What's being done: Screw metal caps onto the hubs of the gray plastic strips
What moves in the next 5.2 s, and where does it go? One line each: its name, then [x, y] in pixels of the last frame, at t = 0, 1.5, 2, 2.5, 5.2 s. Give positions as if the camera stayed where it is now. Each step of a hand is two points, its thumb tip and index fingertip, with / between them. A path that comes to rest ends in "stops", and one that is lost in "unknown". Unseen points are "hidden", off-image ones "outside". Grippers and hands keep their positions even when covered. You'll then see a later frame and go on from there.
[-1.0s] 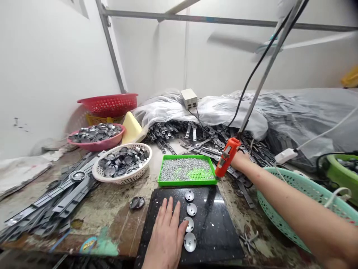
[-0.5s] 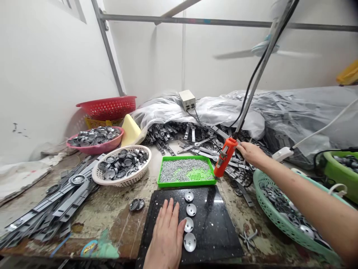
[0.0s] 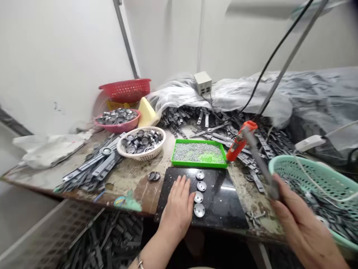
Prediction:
gray plastic strip: [258, 159] [199, 173] stops
gray plastic strip: hidden hidden hidden [248, 189] [202, 183]
left hand: [193, 196]/[190, 182] [203, 212]/[198, 185] [203, 209]/[198, 184] [212, 222]/[207, 196] [193, 215]/[195, 205]

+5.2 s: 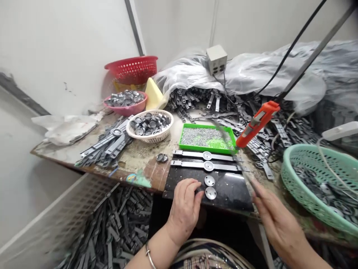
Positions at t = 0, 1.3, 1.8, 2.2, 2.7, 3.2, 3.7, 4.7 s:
gray plastic strip: [236, 157] [210, 178] stops
left hand: [199, 193]/[201, 185] [188, 179]/[193, 171] [189, 178]/[193, 170] [190, 179]/[195, 171] [193, 209]/[198, 207] [209, 208]/[213, 197] [211, 205]/[215, 196] [230, 193]/[217, 165]

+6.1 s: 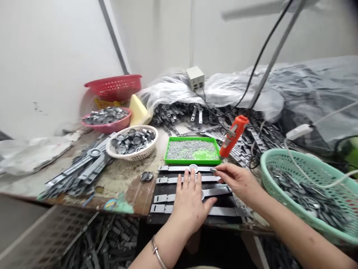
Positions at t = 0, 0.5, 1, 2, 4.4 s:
round metal cap: [214, 170] [192, 169] stops
round metal cap: hidden hidden hidden [277, 160] [196, 180]
left hand: [216, 197]/[201, 173] [216, 198]/[199, 174] [214, 196]/[199, 174] [212, 197]/[194, 172] [211, 202]/[190, 176]
right hand: [218, 172]/[215, 171] [195, 168]/[193, 171] [196, 170]/[196, 175] [277, 162]/[279, 162] [265, 180]/[259, 169]

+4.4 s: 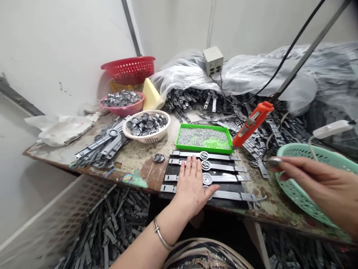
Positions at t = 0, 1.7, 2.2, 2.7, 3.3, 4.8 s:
orange electric screwdriver: [253, 124] [253, 124] [253, 124] [253, 124] [253, 124] [246, 100]
round metal cap: [274, 161] [208, 178] stops
round metal cap: hidden [294, 156] [207, 192] stops
left hand: [219, 186]/[200, 161] [220, 195]/[199, 166] [222, 209]/[197, 167] unknown
right hand: [281, 170]/[275, 160] [297, 157]/[290, 155] [211, 190]/[204, 186] [212, 198]/[204, 193] [210, 204]/[203, 201] [235, 99]/[237, 106]

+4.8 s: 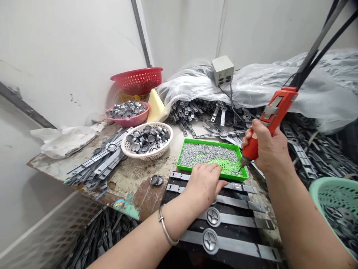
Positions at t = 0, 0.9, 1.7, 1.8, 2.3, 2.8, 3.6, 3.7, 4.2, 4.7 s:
orange electric screwdriver: [268, 125] [306, 113] [335, 124] [337, 126] [353, 135] [343, 141] [254, 137] [238, 138] [225, 141] [220, 144]
left hand: [228, 183]/[223, 170] [216, 160]/[218, 163] [238, 190]/[226, 190] [238, 191]/[226, 192] [240, 195]/[228, 196] [241, 201]/[229, 202] [226, 215]/[208, 192] [224, 217]/[206, 190] [235, 221]/[208, 183] [235, 222]/[208, 183]
right hand: [253, 121]/[254, 128] [269, 119]/[270, 128] [270, 137]/[264, 143] [269, 141]/[265, 146] [277, 153]/[274, 155] [272, 158]/[270, 160] [220, 141]/[229, 150] [213, 138]/[222, 145] [205, 144]/[214, 148] [202, 147]/[212, 152]

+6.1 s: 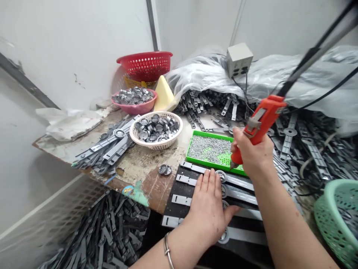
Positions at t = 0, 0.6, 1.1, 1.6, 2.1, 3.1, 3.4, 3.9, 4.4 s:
orange electric screwdriver: [257, 129] [256, 123] [254, 125] [257, 124] [280, 131] [262, 152] [257, 150] [252, 146] [263, 126]
right hand: [233, 128]/[240, 135] [235, 124]/[241, 130] [233, 126]/[240, 130] [236, 124]/[242, 130] [250, 131]/[251, 140] [229, 153]/[234, 161] [225, 153]/[233, 159] [224, 149]/[230, 160] [241, 126]/[247, 131]

